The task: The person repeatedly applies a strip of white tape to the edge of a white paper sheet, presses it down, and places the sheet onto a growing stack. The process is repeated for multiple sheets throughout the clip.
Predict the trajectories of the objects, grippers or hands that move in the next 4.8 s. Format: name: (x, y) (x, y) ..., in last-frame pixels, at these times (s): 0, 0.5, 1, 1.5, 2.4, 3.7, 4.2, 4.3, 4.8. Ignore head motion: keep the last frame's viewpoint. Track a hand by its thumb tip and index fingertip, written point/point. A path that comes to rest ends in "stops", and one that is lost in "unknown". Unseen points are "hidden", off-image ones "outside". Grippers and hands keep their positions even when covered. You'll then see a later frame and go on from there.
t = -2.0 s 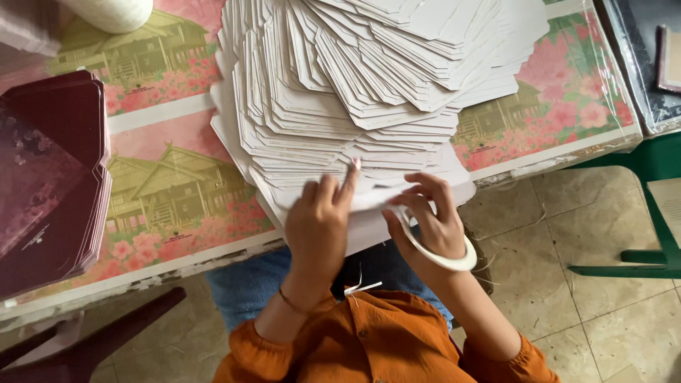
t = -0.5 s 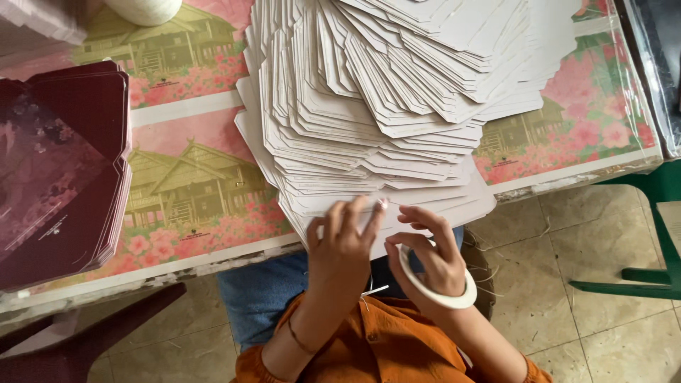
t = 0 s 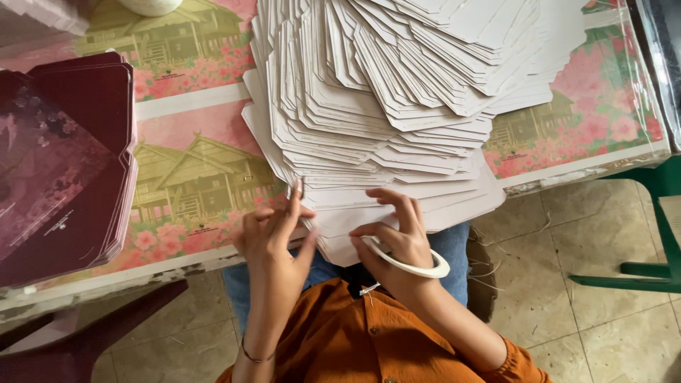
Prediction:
white tape roll: (406, 256) (406, 257) (458, 237) (482, 239) (500, 264) (471, 239) (483, 241) (484, 247) (481, 224)
white paper sheet: (351, 226) (350, 226) (380, 226) (413, 176) (389, 201) hidden hidden hidden hidden
white paper sheet: hidden hidden hidden hidden (409, 218) (381, 211) (414, 183) (419, 174) (389, 188)
left hand: (316, 229)/(297, 186) (334, 230)/(308, 181) (348, 231)/(329, 180) (384, 152)/(419, 129) (384, 251)/(398, 224) (338, 239)/(327, 193) (396, 172)/(409, 154) (399, 174)/(432, 153) (344, 189)/(367, 158)
right hand: (356, 236)/(352, 235) (351, 228)/(359, 205) (412, 214)/(418, 215) (436, 192)/(435, 190) (449, 225)/(449, 222) (415, 216)/(424, 218) (429, 194)/(437, 196) (432, 201)/(437, 202) (422, 185)/(426, 189)

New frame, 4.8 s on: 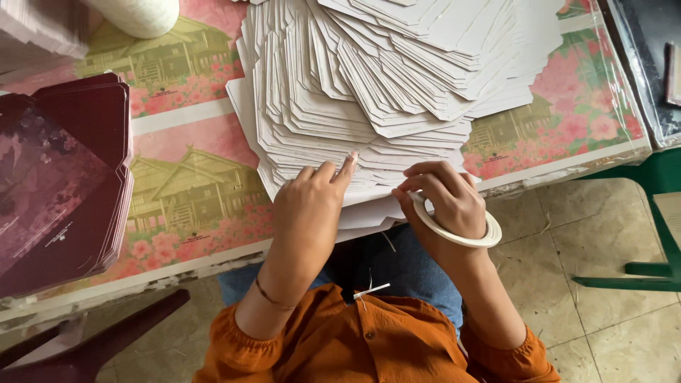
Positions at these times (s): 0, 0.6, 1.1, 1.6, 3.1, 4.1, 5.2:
white tape roll: (456, 221) (455, 221) (457, 217) (433, 228) (414, 251) (441, 229) (382, 261)
white paper sheet: (367, 213) (353, 206) (364, 193) (362, 190) hidden hidden hidden
white paper sheet: hidden hidden hidden hidden (344, 222) (376, 191) hidden
left hand: (330, 193)/(350, 163) (319, 234)/(324, 186) (329, 187)/(350, 152) (331, 202)/(342, 188) (309, 237)/(300, 196) (355, 195)/(367, 175) (319, 239)/(309, 198)
right hand: (400, 186)/(404, 190) (395, 189)/(400, 194) (399, 188)/(404, 189) (389, 198)/(385, 198) (359, 227)/(367, 222) (402, 196)/(395, 192) (334, 234)/(340, 239)

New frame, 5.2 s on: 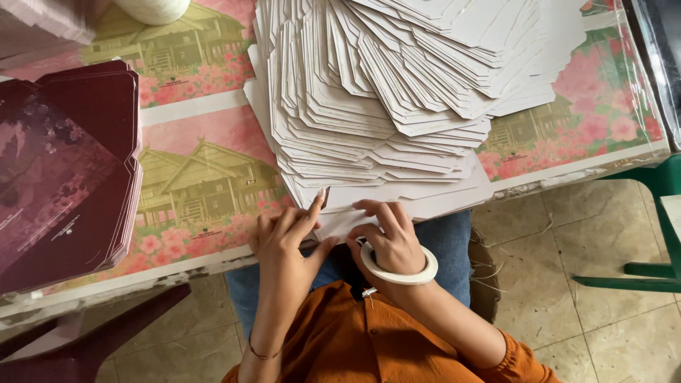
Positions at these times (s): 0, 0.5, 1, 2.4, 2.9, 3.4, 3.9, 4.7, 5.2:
white tape roll: (399, 262) (462, 240) (487, 242) (400, 262) (462, 243) (484, 246) (452, 252) (400, 267) (460, 244)
white paper sheet: (346, 221) (378, 217) (420, 175) hidden hidden hidden hidden hidden hidden
white paper sheet: hidden hidden hidden (353, 222) (382, 216) (418, 173) hidden hidden hidden
white paper sheet: hidden hidden hidden hidden hidden hidden (398, 210) (354, 224) (390, 213)
left hand: (332, 237)/(324, 195) (339, 242)/(336, 202) (401, 158)/(427, 131) (333, 242)/(327, 198) (354, 234)/(349, 195) (380, 157)/(418, 133) (375, 228)/(399, 205) (334, 236)/(326, 196) (374, 232)/(368, 199)
right hand: (350, 233)/(355, 239) (414, 217)/(424, 218) (438, 191)/(442, 189) (348, 235)/(354, 238) (411, 221)/(421, 223) (438, 197)/(440, 195) (406, 220)/(410, 221) (348, 240)/(349, 235) (415, 215)/(425, 220)

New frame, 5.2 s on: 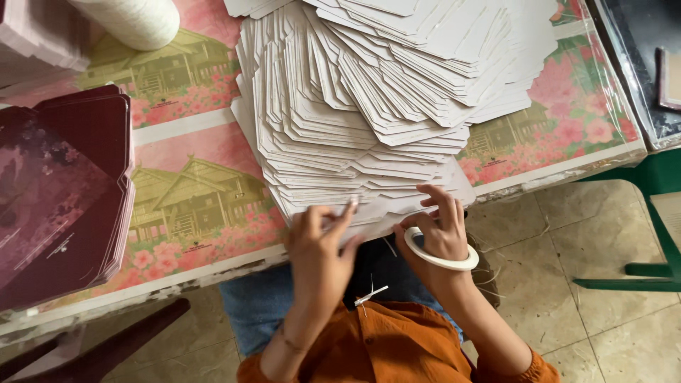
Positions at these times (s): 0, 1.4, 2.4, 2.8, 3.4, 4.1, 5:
white tape roll: (442, 248) (430, 263) (447, 242) (464, 239) (437, 249) (377, 269) (459, 243)
white paper sheet: hidden (366, 226) (365, 225) (390, 188) hidden hidden hidden
white paper sheet: hidden hidden hidden hidden (380, 215) (331, 232) (390, 194)
left hand: (361, 239)/(353, 207) (327, 229)/(351, 209) (344, 241)/(334, 201) (373, 176)/(379, 157) (373, 235)/(381, 216) (316, 250)/(302, 204) (361, 193)/(372, 171)
right hand: (397, 221)/(407, 226) (376, 239)/(379, 230) (397, 226)/(405, 226) (411, 199)/(418, 202) (393, 222)/(394, 220) (327, 247)/(332, 250) (408, 206)/(413, 206)

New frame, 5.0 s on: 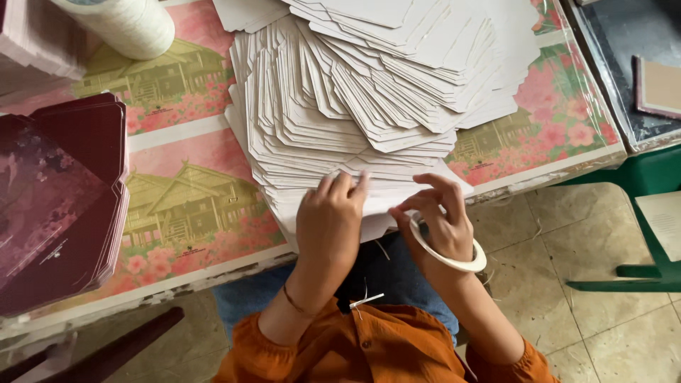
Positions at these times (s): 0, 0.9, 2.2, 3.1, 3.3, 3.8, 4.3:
white tape roll: (448, 243) (413, 265) (451, 242) (433, 271) (396, 268) (396, 270) (440, 250)
white paper sheet: hidden (349, 231) (388, 207) hidden hidden hidden hidden
white paper sheet: hidden hidden hidden (379, 222) (336, 237) (337, 236) (379, 219)
left hand: (353, 196)/(364, 174) (312, 235)/(331, 200) (372, 232)/(382, 209) (347, 230)/(369, 214) (307, 238)/(308, 201) (315, 251)/(300, 208) (382, 245)/(372, 207)
right hand: (398, 207)/(403, 207) (362, 246)/(363, 238) (398, 221)/(411, 222) (387, 243)/(386, 240) (344, 253)/(343, 249) (344, 252)/(347, 240) (390, 227)/(400, 227)

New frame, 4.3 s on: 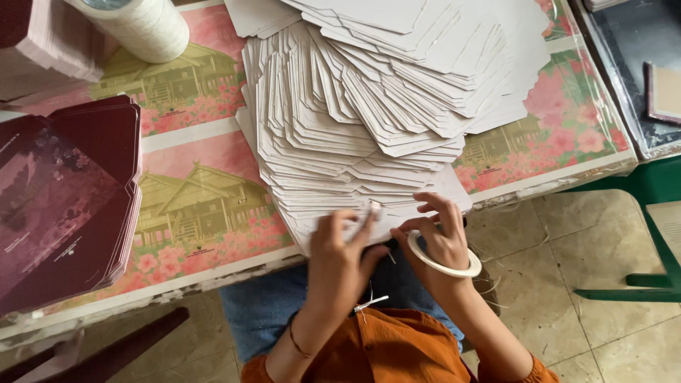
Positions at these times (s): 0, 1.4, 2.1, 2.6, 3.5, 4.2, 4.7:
white tape roll: (444, 253) (381, 267) (442, 251) (459, 247) (392, 271) (440, 252) (455, 248)
white paper sheet: hidden (334, 238) (364, 232) (396, 174) hidden hidden hidden
white paper sheet: hidden hidden hidden hidden (337, 238) (357, 235) (394, 190)
left hand: (386, 247)/(377, 209) (311, 251)/(308, 215) (346, 248)/(331, 194) (382, 173)/(405, 153) (311, 248)/(308, 207) (324, 253)/(314, 208) (367, 180)/(389, 158)
right hand: (395, 230)/(404, 230) (329, 255)/(333, 255) (392, 228)/(405, 230) (410, 205)/(414, 200) (341, 256)/(342, 255) (391, 234)/(399, 235) (404, 209)/(410, 208)

